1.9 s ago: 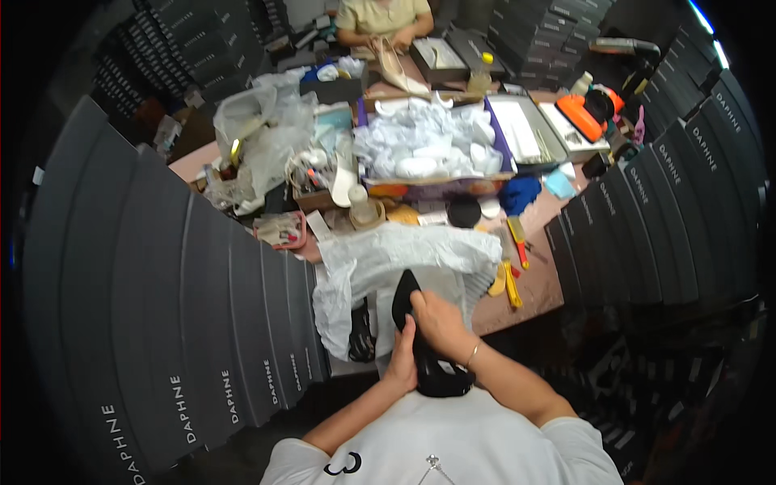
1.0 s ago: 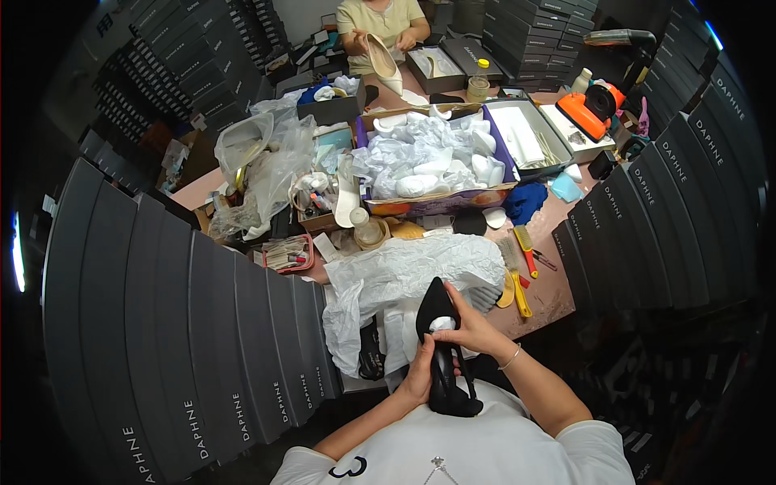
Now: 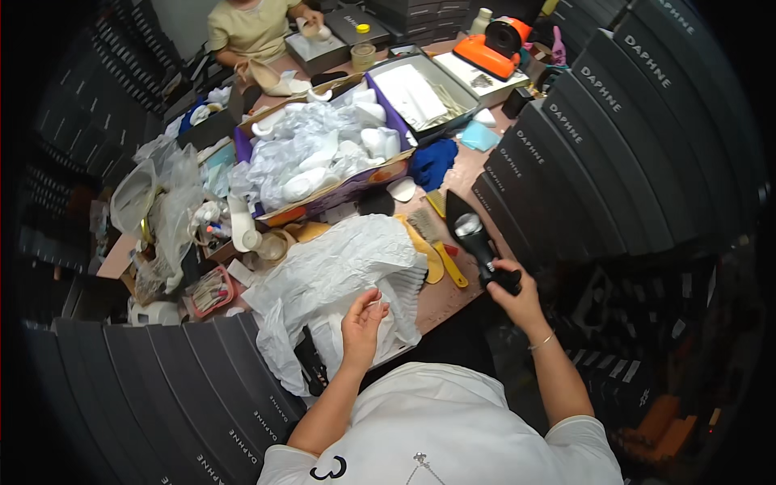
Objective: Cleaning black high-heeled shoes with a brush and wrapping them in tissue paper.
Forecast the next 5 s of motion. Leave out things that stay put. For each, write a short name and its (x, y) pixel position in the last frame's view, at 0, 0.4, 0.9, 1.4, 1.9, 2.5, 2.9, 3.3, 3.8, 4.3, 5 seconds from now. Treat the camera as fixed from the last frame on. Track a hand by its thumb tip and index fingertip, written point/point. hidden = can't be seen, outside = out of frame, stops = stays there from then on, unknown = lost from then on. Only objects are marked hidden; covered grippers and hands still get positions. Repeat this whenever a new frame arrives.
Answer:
small white tissue paper wad: (467, 226) (477, 212) stops
large white tissue paper sheet: (330, 267) (330, 267) (324, 272) (335, 297) (332, 280) (378, 322) (354, 296) (432, 319) (380, 314) (391, 308) (382, 311)
left hand: (380, 307)/(373, 289) (351, 328)/(336, 313) (275, 346)/(266, 338) (293, 349)/(303, 333) (350, 335)/(355, 320) (339, 357)/(353, 323) (316, 355)/(318, 345) (384, 382)/(386, 374) (348, 349)/(342, 334) (368, 363)/(355, 322) (349, 343)/(348, 295)
right hand: (488, 286)/(494, 264) (406, 292)/(400, 236) (316, 347)/(303, 319) (339, 316)/(326, 306) (333, 261)/(322, 247) (389, 333)/(363, 327) (434, 289)/(427, 296) (366, 310)/(336, 273) (377, 333)/(369, 318) (377, 324)/(370, 313) (370, 318)/(367, 303)

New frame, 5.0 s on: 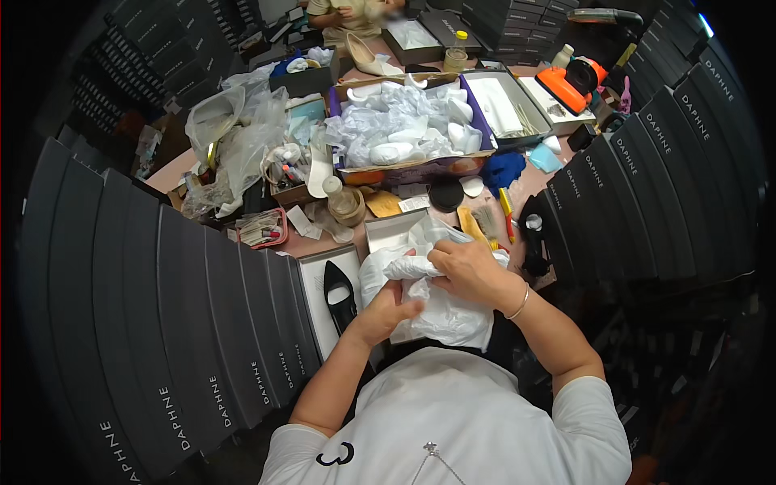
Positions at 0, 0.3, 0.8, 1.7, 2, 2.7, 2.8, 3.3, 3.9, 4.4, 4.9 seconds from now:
black high-heeled shoe: (339, 299) (339, 299) (339, 299) (339, 299) (339, 299) (339, 299) (339, 299) (339, 299) (344, 308) (343, 317) (402, 319)
large white tissue paper sheet: (430, 289) (400, 302) (415, 311) (412, 306) (416, 318) (427, 310) (422, 302) (394, 325) (393, 294) (339, 298) (398, 297)
left hand: (413, 297)/(416, 258) (398, 292)/(406, 279) (409, 318)/(412, 300) (398, 316)/(404, 299) (393, 305)/(400, 297) (411, 333)/(405, 300) (427, 341)/(401, 300) (391, 308)/(405, 299) (349, 311)/(332, 307) (351, 333)/(349, 316) (408, 331)/(406, 311)
right hand: (435, 281)/(437, 265) (427, 306)/(411, 292) (428, 317)/(412, 283) (426, 339)/(410, 305) (433, 342)/(428, 329) (407, 321)/(408, 305) (405, 300)/(408, 292) (415, 340)/(389, 319) (393, 308)/(386, 289) (353, 305)/(343, 291) (404, 305)/(401, 295)

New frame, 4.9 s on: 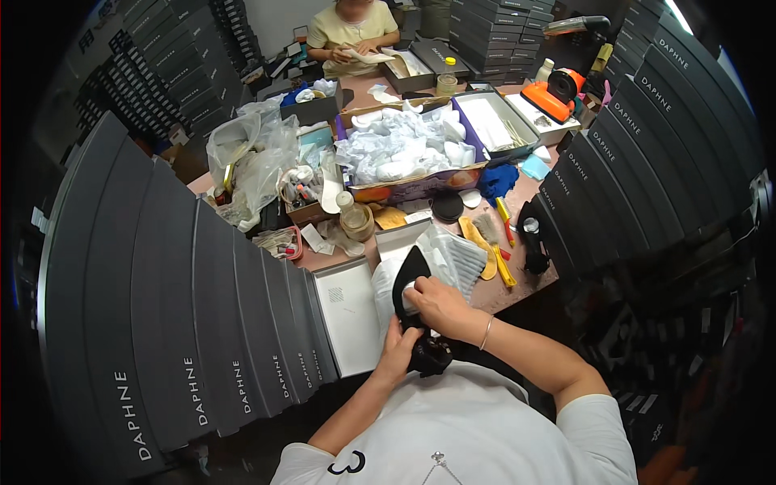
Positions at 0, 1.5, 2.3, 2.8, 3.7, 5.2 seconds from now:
black high-heeled shoe: (416, 309) (413, 283) (417, 260) (439, 273) (431, 292) (451, 335)
large white tissue paper sheet: (411, 296) (388, 273) (400, 241) (439, 254) hidden hidden
yellow-handled brush: (496, 250) (496, 250) (496, 250) (492, 250) (475, 216) (441, 259)
left hand: (422, 327)/(419, 311) (406, 294)/(412, 290) (394, 296)/(422, 272) (415, 299)/(434, 284) (420, 328)/(405, 297) (435, 292)/(451, 292)
right hand: (417, 303)/(414, 293) (466, 315)/(428, 260) (457, 324)/(436, 287) (496, 271)/(502, 246) (496, 226)/(484, 212) (451, 276)/(440, 267)

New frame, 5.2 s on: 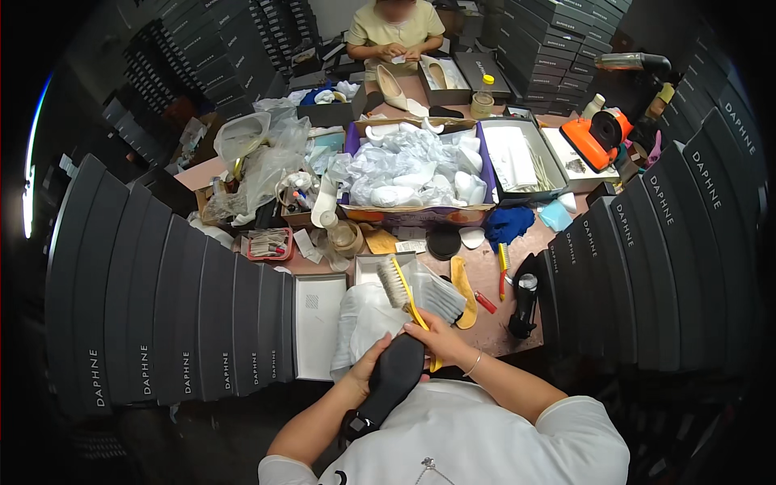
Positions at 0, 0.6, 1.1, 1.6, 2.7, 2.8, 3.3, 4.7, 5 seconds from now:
black high-heeled shoe: (388, 382) (374, 386) (379, 372) (377, 370) (358, 375) (356, 375) (370, 377) (368, 385) (365, 383)
yellow-handled brush: (407, 303) (493, 260) stops
tan sole-shaped rubber cleaning piece: (463, 291) (461, 288) (464, 291) (404, 231) (358, 211) (343, 238) (359, 353) (380, 356) (373, 376)
left hand: (387, 336)/(413, 335) (376, 350)/(389, 331) (370, 335)/(384, 320) (368, 333)/(381, 317) (330, 335)/(354, 320) (327, 336)/(351, 320) (345, 333)/(362, 316) (343, 343)/(368, 326) (343, 346)/(368, 329)
right hand: (414, 321)/(409, 308) (453, 278)/(463, 268) (458, 273)/(466, 264) (407, 225)/(401, 216) (366, 214)/(364, 196) (342, 229)/(334, 213) (378, 356)/(375, 351) (388, 380)/(391, 374) (382, 383)/(382, 378)

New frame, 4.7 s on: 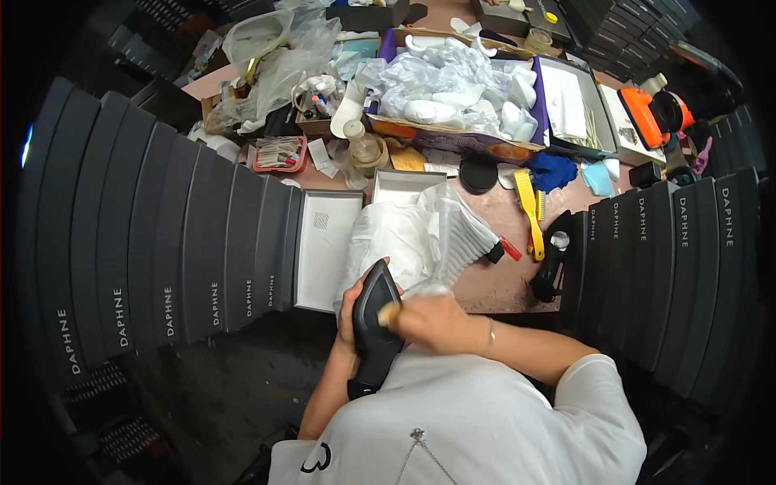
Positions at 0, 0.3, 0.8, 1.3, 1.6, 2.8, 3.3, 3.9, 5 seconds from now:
black high-heeled shoe: (554, 256) (554, 256) (554, 256) (554, 256) (554, 256) (554, 256) (554, 256) (561, 258) (390, 316)
black high-heeled shoe: (375, 329) (370, 326) (373, 322) (371, 325) (373, 326) (383, 329) (359, 317) (332, 267) (330, 241)
tan sole-shaped rubber cleaning piece: (400, 308) (386, 333) (425, 300) (380, 338) (391, 294) (379, 283) (438, 263) (541, 323) (399, 274)
left hand: (353, 277)/(384, 258) (353, 281)/(383, 262) (347, 278)/(385, 271) (347, 284)/(385, 263) (355, 280)/(390, 264) (358, 276)/(388, 266) (351, 266)/(377, 252) (372, 216)/(371, 196) (375, 274)/(411, 276)
right hand: (399, 329)/(404, 323) (392, 332)/(394, 326) (371, 326)/(375, 318) (389, 355)/(389, 350) (399, 322)/(400, 317) (386, 295)/(385, 290) (440, 270)/(447, 256) (543, 289)/(550, 280) (412, 281)/(414, 274)

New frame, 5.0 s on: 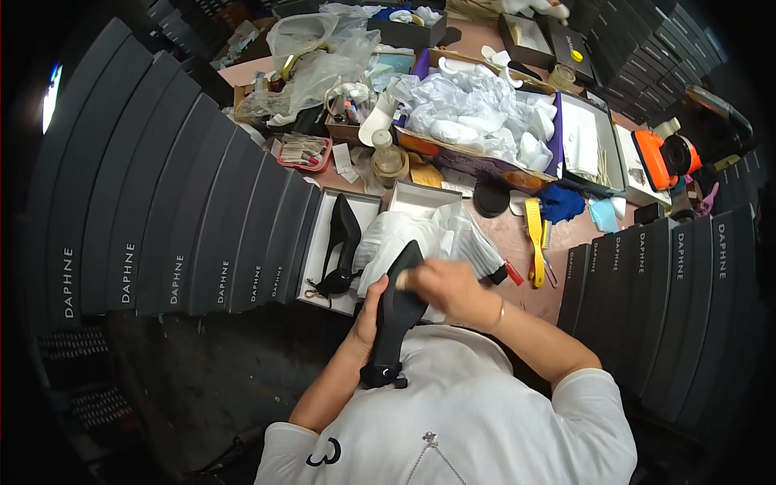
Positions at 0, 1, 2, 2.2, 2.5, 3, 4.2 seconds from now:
black high-heeled shoe: (394, 318) (385, 302) (365, 290) (366, 295) (370, 297) (389, 310) (402, 302)
tan sole-shaped rubber cleaning piece: (406, 280) (442, 266) (459, 176) (434, 175) (412, 173) (400, 302) (556, 268)
small clear plastic bottle with white cap: (386, 154) (386, 154) (433, 145) (412, 150) (389, 159) stops
left hand: (384, 277)/(417, 285) (352, 266)/(412, 281) (336, 263)/(380, 246) (337, 264)/(379, 249) (340, 264)/(381, 255) (374, 278)/(403, 268) (384, 265)/(421, 279)
right hand: (418, 288)/(421, 281) (428, 238)/(431, 233) (476, 140)/(481, 133) (441, 138)/(450, 125) (397, 151)/(398, 140) (402, 310)/(410, 303) (465, 284)/(470, 267)

